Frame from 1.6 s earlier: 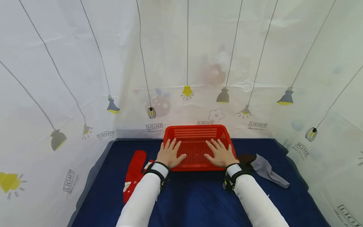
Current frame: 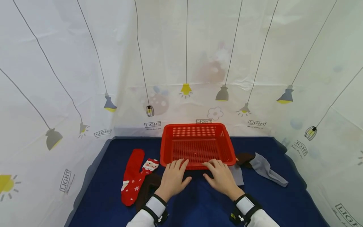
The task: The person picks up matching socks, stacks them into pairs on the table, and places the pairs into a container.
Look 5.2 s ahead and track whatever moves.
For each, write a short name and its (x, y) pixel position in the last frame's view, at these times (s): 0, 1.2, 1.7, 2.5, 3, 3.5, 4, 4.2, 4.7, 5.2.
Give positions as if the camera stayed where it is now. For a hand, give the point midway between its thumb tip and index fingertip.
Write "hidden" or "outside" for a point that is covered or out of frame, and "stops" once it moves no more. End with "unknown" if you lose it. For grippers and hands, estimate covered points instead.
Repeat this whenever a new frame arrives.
brown sock with orange label: (147, 188) (147, 188) (147, 188) (152, 183) (155, 181) (164, 187) (181, 190) (191, 188) (202, 187) (203, 189)
left hand: (190, 166) (171, 179) (157, 184) (148, 187) (153, 182) (164, 178) (180, 178) (187, 176) (199, 172) (195, 180)
right hand: (202, 167) (203, 181) (204, 184) (204, 187) (203, 187) (205, 187) (207, 186) (208, 186) (212, 185) (215, 186)

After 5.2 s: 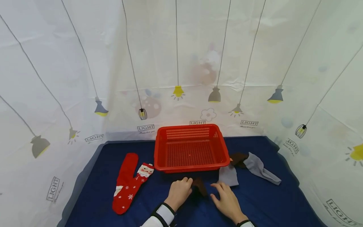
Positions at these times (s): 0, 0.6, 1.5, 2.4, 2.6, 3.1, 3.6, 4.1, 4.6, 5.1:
brown sock with orange label: (196, 191) (191, 195) (182, 198) (182, 200) (182, 200) (183, 199) (183, 192) (189, 199) stops
left hand: (190, 182) (186, 196) (170, 197) (172, 202) (174, 202) (173, 200) (169, 188) (176, 195) (176, 196) (174, 193)
right hand: (210, 187) (206, 186) (197, 186) (194, 194) (195, 194) (196, 194) (198, 188) (205, 193) (208, 194) (208, 197)

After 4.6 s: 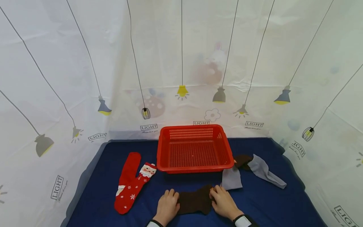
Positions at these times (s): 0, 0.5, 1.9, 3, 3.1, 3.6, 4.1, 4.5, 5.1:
right hand: (211, 196) (211, 199) (202, 200) (228, 172) (229, 170) (232, 161) (234, 159) (234, 161) (239, 164)

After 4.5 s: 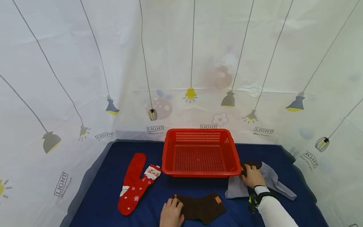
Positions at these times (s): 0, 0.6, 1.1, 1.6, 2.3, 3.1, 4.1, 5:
brown sock with orange stripe: (250, 166) (250, 168) (249, 170) (248, 170) (251, 171) (254, 164) (235, 184) (208, 189)
right hand: (241, 167) (246, 171) (247, 171) (247, 169) (252, 169) (255, 162) (237, 182) (208, 188)

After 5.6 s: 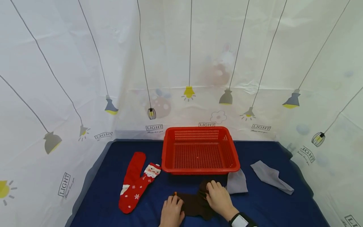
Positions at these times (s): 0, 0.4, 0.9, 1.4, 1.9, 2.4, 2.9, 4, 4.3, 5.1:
brown sock with orange stripe: (205, 190) (205, 192) (206, 190) (207, 193) (206, 194) (209, 195) (210, 196) (212, 195) (211, 190) (203, 196)
left hand: (184, 204) (184, 204) (184, 204) (184, 204) (184, 204) (190, 201) (200, 199) (202, 194) (197, 191) (178, 198)
right hand: (207, 189) (206, 188) (202, 194) (205, 194) (208, 192) (216, 187) (215, 189) (219, 187) (224, 180) (223, 183)

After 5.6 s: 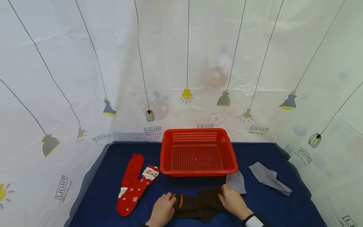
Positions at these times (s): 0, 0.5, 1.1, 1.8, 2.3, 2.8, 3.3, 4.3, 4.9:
right hand: (219, 190) (220, 189) (218, 199) (217, 199) (218, 196) (219, 195) (220, 201) (214, 185) (215, 184)

